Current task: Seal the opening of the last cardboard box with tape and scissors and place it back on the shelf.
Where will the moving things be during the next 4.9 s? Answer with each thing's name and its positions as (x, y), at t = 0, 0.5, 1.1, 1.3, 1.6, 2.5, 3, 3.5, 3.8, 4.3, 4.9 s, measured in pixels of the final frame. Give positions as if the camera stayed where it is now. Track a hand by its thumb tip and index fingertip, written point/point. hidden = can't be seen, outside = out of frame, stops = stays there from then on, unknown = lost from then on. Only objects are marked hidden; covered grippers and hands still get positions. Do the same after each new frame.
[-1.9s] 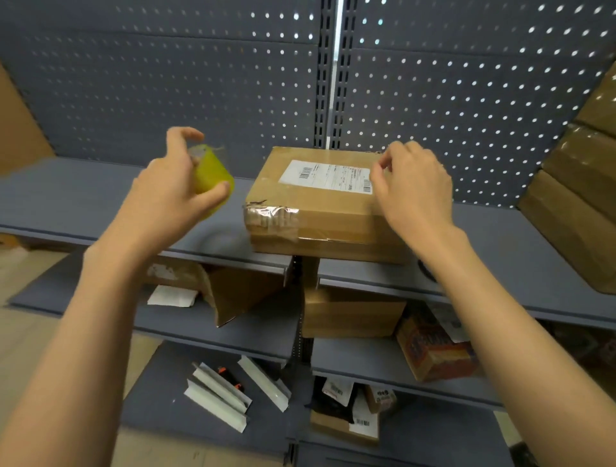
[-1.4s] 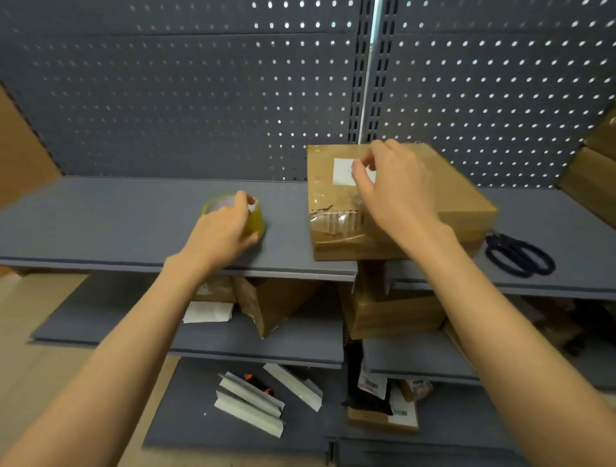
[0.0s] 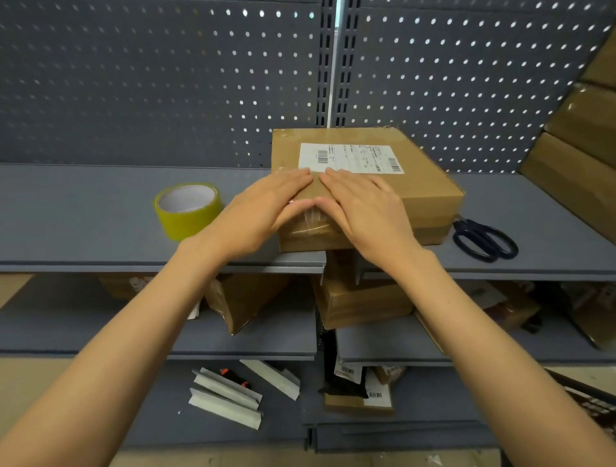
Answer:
cardboard box with white shipping label: (361, 185) (361, 185) (361, 185) (361, 185) (361, 185) (359, 186) (364, 174) (412, 107) (446, 49) (393, 107) (362, 190)
left hand: (317, 204)/(312, 180) (311, 230)/(315, 173) (309, 230)/(301, 165) (314, 222)/(305, 167) (316, 212)/(309, 174) (293, 173)/(296, 184) (293, 172)/(297, 173) (226, 120)/(212, 133) (460, 146)/(355, 128) (304, 147)/(299, 138) (285, 192)/(293, 197)
right hand: (315, 197)/(327, 182) (314, 223)/(317, 170) (320, 235)/(315, 169) (315, 212)/(320, 159) (316, 204)/(313, 182) (437, 176)/(453, 180) (438, 178)/(427, 184) (500, 146)/(472, 142) (446, 146)/(424, 143) (503, 133)/(475, 127) (443, 183)/(422, 186)

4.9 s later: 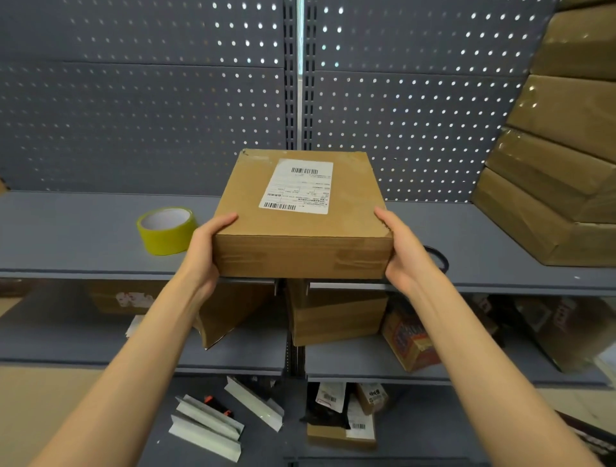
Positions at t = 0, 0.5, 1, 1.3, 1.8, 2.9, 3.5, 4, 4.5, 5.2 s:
cardboard box with white shipping label: (303, 212) (304, 203) (348, 139) (318, 185) (315, 220) (323, 212) stops
left hand: (238, 212)/(245, 216) (212, 187)/(223, 192) (310, 194)/(274, 183) (247, 196)/(258, 202) (232, 206)/(270, 214) (259, 232)/(247, 196) (256, 225)/(238, 191) (256, 230)/(250, 210) (245, 223)/(241, 210) (240, 215)/(238, 203)
right hand: (370, 206)/(358, 210) (374, 199)/(362, 201) (354, 191)/(372, 193) (400, 197)/(394, 202) (388, 210)/(384, 222) (258, 229)/(268, 191) (259, 225)/(261, 195) (262, 221)/(258, 200) stops

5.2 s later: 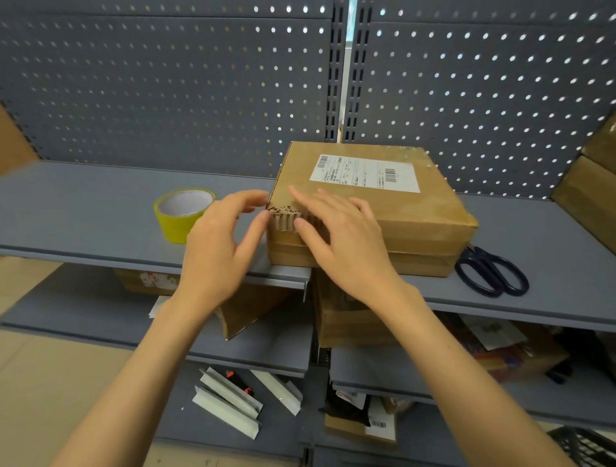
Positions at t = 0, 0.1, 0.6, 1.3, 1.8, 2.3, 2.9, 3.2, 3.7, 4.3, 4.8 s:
yellow tape roll: (185, 214) (185, 214) (191, 211) (164, 173) (188, 173) (233, 197) (271, 231) (259, 224) (260, 275) (271, 284) (269, 281)
left hand: (268, 208)/(266, 191) (256, 201)/(248, 180) (208, 226)/(192, 210) (176, 168)/(169, 178) (204, 170)/(194, 178) (249, 192)/(241, 197) (290, 224)/(277, 227) (274, 206)/(273, 211) (265, 238)/(272, 243) (276, 240)/(282, 256) (271, 234)/(278, 252)
right hand: (298, 216)/(290, 187) (300, 211)/(295, 187) (288, 196)/(292, 199) (201, 157)/(202, 152) (218, 148)/(206, 132) (255, 152)/(250, 134) (277, 179)/(275, 183) (281, 155)/(280, 162) (273, 149)/(274, 160) (278, 147)/(279, 155) (273, 163)/(278, 171)

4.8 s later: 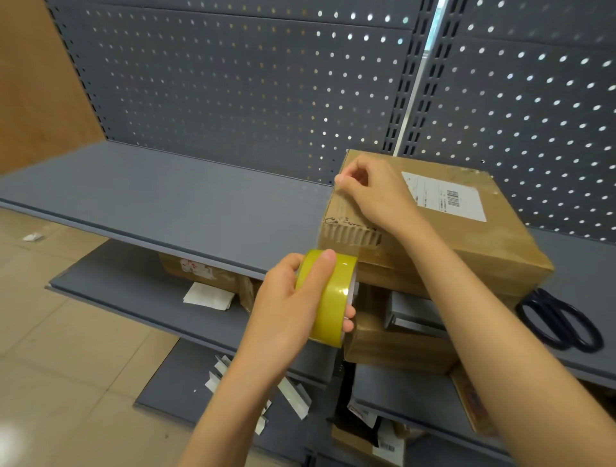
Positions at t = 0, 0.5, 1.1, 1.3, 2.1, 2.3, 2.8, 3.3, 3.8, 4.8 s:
yellow tape roll: (327, 297) (325, 300) (327, 302) (324, 301) (314, 344) (317, 342) (315, 337) (323, 339) (317, 340) (317, 337)
dark blue-handled scissors: (552, 313) (552, 313) (552, 313) (552, 313) (552, 313) (552, 313) (552, 313) (552, 313) (552, 313) (593, 265)
left hand: (334, 248)/(336, 267) (332, 255)/(333, 271) (334, 258)/(335, 275) (331, 261)/(334, 278) (324, 305)/(330, 330) (328, 306)/(333, 325) (325, 306)/(333, 322) (334, 301)/(338, 319) (330, 297)/(323, 312) (332, 300)/(307, 288)
right hand: (335, 172)/(339, 181) (334, 181)/(337, 187) (308, 203)/(319, 181) (307, 209)/(325, 180) (308, 206)/(325, 179) (309, 206)/(325, 179) (310, 203)/(326, 177) (358, 196)/(363, 175) (574, 273)/(570, 255) (566, 273)/(603, 274)

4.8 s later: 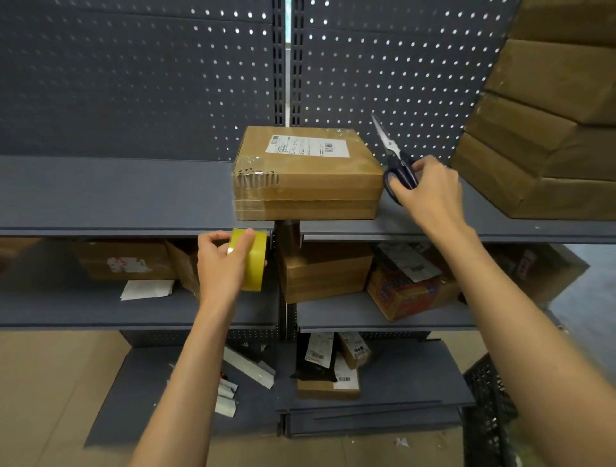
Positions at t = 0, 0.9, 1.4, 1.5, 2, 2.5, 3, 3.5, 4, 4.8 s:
yellow tape roll: (247, 259) (247, 260) (244, 260) (244, 259) (242, 260) (239, 274) (254, 256) (270, 260) (275, 257) (280, 267)
dark blue-handled scissors: (397, 162) (311, 231) (292, 226) (291, 225) (292, 223) (285, 236) (366, 163) (392, 212) (387, 215) (397, 216)
left hand: (251, 226)/(232, 227) (248, 227)/(235, 213) (245, 227)/(237, 214) (244, 228)/(237, 215) (242, 227)/(236, 215) (236, 241)/(230, 230) (249, 224)/(244, 213) (271, 226)/(264, 215) (276, 222)/(268, 210) (284, 231)/(280, 221)
right hand: (390, 173)/(411, 170) (301, 253)/(326, 234) (282, 241)/(305, 231) (280, 240)/(303, 230) (284, 238)/(308, 229) (278, 250)/(301, 239) (354, 172)/(365, 181) (399, 217)/(410, 216) (388, 197)/(391, 197) (282, 214)/(275, 211)

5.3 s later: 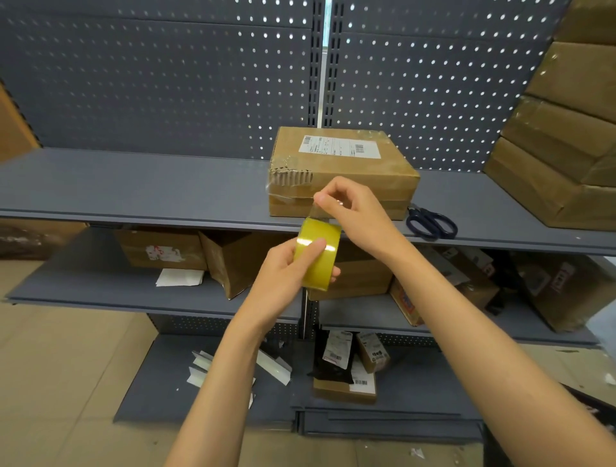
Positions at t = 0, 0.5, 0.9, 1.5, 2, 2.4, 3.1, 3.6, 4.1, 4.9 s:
yellow tape roll: (317, 253) (311, 260) (305, 254) (313, 217) (307, 216) (307, 219) (308, 244) (307, 249) (305, 259) (304, 262)
left hand: (325, 240)/(333, 248) (320, 235)/(329, 240) (318, 217)/(324, 229) (314, 178)/(325, 187) (307, 177)/(319, 190) (311, 186)/(319, 191) (309, 213)/(321, 224) (306, 219)/(316, 237) (306, 227)/(310, 241) (311, 235)/(296, 237)
right hand: (315, 195)/(317, 204) (309, 171)/(310, 180) (302, 145)/(301, 154) (295, 134)/(293, 140) (289, 150)/(291, 157) (303, 137)/(307, 130) (273, 166)/(282, 151) (272, 163)/(283, 152) (276, 166)/(283, 147) (440, 187)/(435, 195)

